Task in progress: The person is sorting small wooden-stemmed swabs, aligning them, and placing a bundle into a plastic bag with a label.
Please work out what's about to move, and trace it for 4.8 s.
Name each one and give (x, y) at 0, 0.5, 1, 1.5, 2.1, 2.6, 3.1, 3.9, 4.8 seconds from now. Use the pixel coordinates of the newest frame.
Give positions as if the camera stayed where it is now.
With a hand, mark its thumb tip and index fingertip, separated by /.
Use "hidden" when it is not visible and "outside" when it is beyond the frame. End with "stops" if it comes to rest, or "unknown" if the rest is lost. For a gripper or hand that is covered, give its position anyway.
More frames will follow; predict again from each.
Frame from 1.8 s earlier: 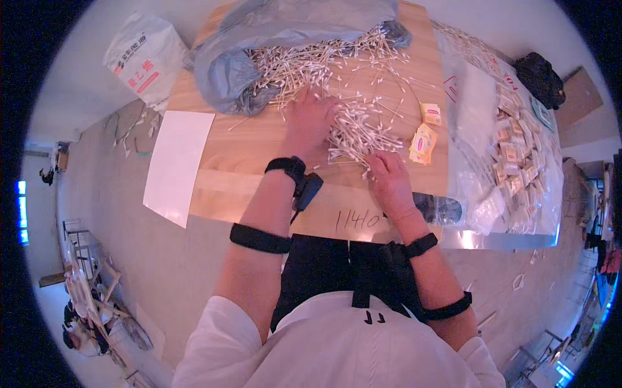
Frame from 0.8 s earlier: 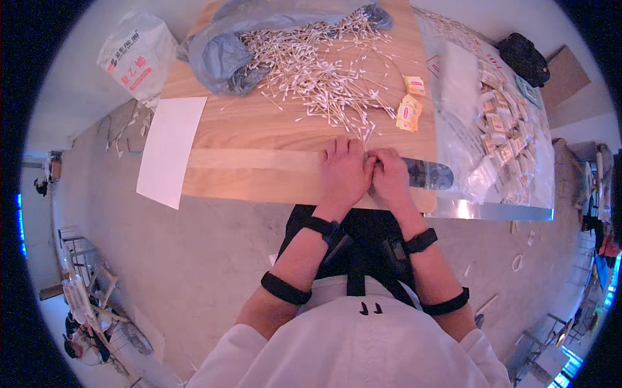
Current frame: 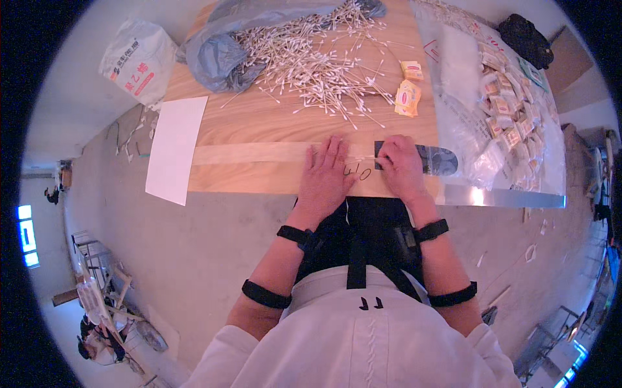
bundle of wooden cotton swabs: (358, 158) (351, 154) (345, 156) (356, 157) (355, 159) (358, 161) stops
left hand: (353, 175)/(344, 142) (352, 173)/(342, 138) (349, 177)/(330, 144) (362, 175)/(348, 140) (364, 180)/(344, 142) (363, 187)/(356, 150) (366, 188)/(356, 148) unknown
right hand: (380, 162)/(384, 157) (365, 150)/(365, 144) (367, 157)/(369, 151) (367, 151)/(367, 145) (368, 167)/(371, 162) (369, 167)/(371, 161) (375, 156)/(378, 154) (373, 162)/(373, 157) (377, 163)/(378, 153)

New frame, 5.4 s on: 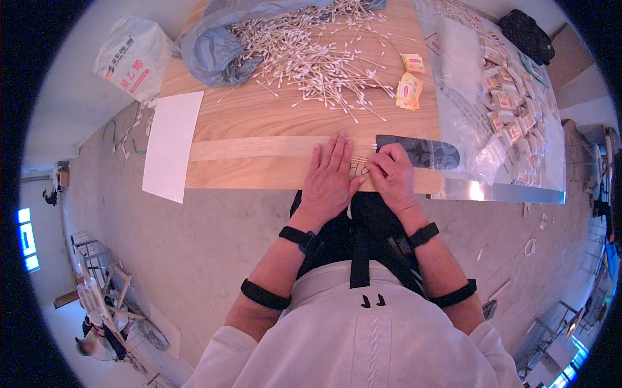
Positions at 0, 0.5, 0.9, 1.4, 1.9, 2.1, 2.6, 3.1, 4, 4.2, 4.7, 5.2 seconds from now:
right hand: (370, 166)/(374, 160) (370, 162)/(373, 159) (381, 126)/(387, 122) (373, 141)/(376, 133) (376, 126)/(380, 124) (381, 132)/(384, 131) (360, 117)/(368, 114) (364, 117)/(367, 118) (361, 119)/(367, 121) (361, 129)/(364, 129) (347, 116)/(353, 116) (355, 122)/(353, 117)

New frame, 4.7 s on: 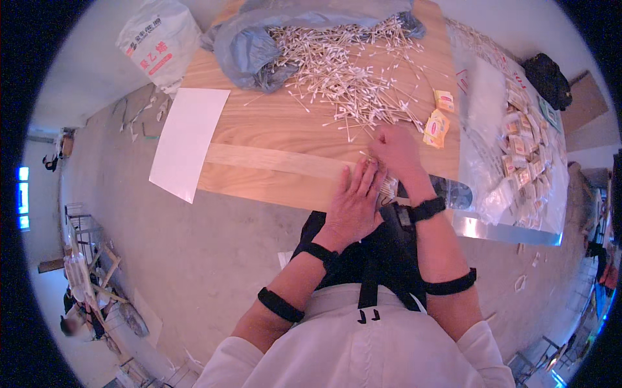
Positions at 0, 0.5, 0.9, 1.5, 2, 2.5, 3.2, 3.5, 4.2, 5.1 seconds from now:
bundle of wooden cotton swabs: (384, 186) (384, 184) (384, 178) (383, 173) (382, 176) (384, 178) (383, 180) (382, 178) (379, 178) (410, 177)
left hand: (380, 209)/(381, 170) (384, 207)/(382, 167) (395, 196)/(386, 156) (370, 164)/(359, 142) (388, 200)/(382, 160) (386, 200)/(383, 163) (383, 196)/(381, 162) (382, 194)/(381, 162) unknown
right hand: (375, 142)/(380, 142) (382, 150)/(381, 144) (410, 147)/(408, 138) (403, 166)/(405, 149) (409, 176)/(414, 164) (395, 173)/(401, 164) (391, 197)/(391, 169) (387, 194)/(390, 166) (383, 195)/(391, 166) (441, 195)/(451, 194)

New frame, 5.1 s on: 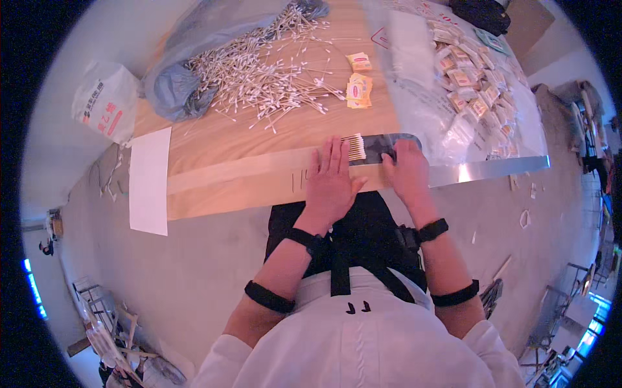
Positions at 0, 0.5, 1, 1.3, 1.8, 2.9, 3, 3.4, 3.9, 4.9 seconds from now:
bundle of wooden cotton swabs: (351, 148) (374, 149) (383, 150) (381, 148) (384, 150) (395, 148) stops
bundle of wooden cotton swabs: hidden hidden hidden hidden hidden hidden hidden (301, 149) (299, 134) (311, 146)
left hand: (360, 180)/(344, 143) (385, 182)/(370, 144) (393, 180)/(382, 144) (380, 157)/(362, 127) (372, 139)/(355, 122) (275, 133)/(267, 128) (277, 134)/(270, 129) (293, 159)/(286, 146) (316, 155)/(294, 125) (321, 173)/(301, 137)
right hand: (387, 155)/(398, 150) (392, 151)/(399, 152) (389, 149)/(396, 152) (419, 140)/(424, 141) (406, 137)/(400, 140) (350, 135)/(353, 134) (343, 133)/(346, 132) (325, 131)/(321, 124) (333, 118)/(336, 116) (334, 141)/(338, 139)

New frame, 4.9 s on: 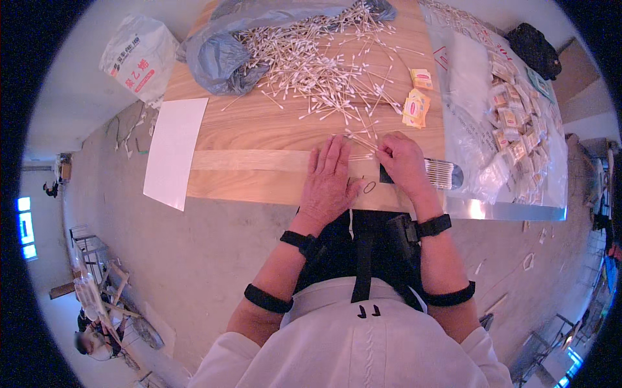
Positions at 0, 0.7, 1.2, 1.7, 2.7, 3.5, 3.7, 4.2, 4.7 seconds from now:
bundle of wooden cotton swabs: (356, 152) (359, 158) (360, 163) (365, 164) (368, 162) (364, 162) (366, 162) (366, 164) (361, 168)
left hand: (360, 182)/(349, 142) (359, 175)/(360, 144) (369, 187)/(360, 152) (374, 186)/(360, 151) (377, 176)/(367, 141) (365, 158)/(347, 127) (375, 173)/(362, 135) (374, 186)/(364, 148) (358, 178)/(351, 148)
right hand: (380, 152)/(384, 151) (369, 128)/(373, 126) (369, 145)/(371, 144) (394, 149)/(392, 140) (396, 154)/(389, 140) (397, 147)/(387, 135) (405, 149)/(396, 136) (395, 157)/(393, 148) (379, 162)/(379, 154)

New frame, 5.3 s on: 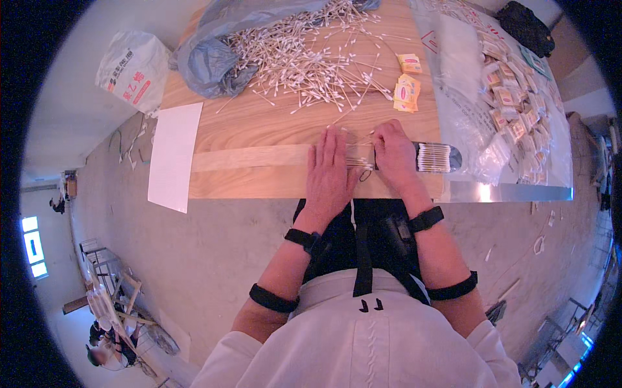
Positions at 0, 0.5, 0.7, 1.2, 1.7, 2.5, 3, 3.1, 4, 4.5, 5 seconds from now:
left hand: (354, 167)/(339, 133) (340, 134)/(343, 125) (342, 136)/(344, 128) (372, 164)/(357, 126) (357, 150)/(351, 126) (358, 156)/(354, 132) (339, 144)/(324, 121) (338, 141)/(326, 119) (371, 177)/(351, 133) (366, 179)/(352, 141) (370, 178)/(349, 136)
right hand: (377, 138)/(378, 134) (374, 139)/(378, 136) (372, 134)/(375, 130) (375, 139)/(376, 134) (371, 140)/(374, 136) (373, 138)/(376, 140) (383, 139)/(380, 124) (380, 137)/(379, 122) (376, 158)/(377, 157) (377, 155)/(379, 156) (381, 166)/(381, 161)

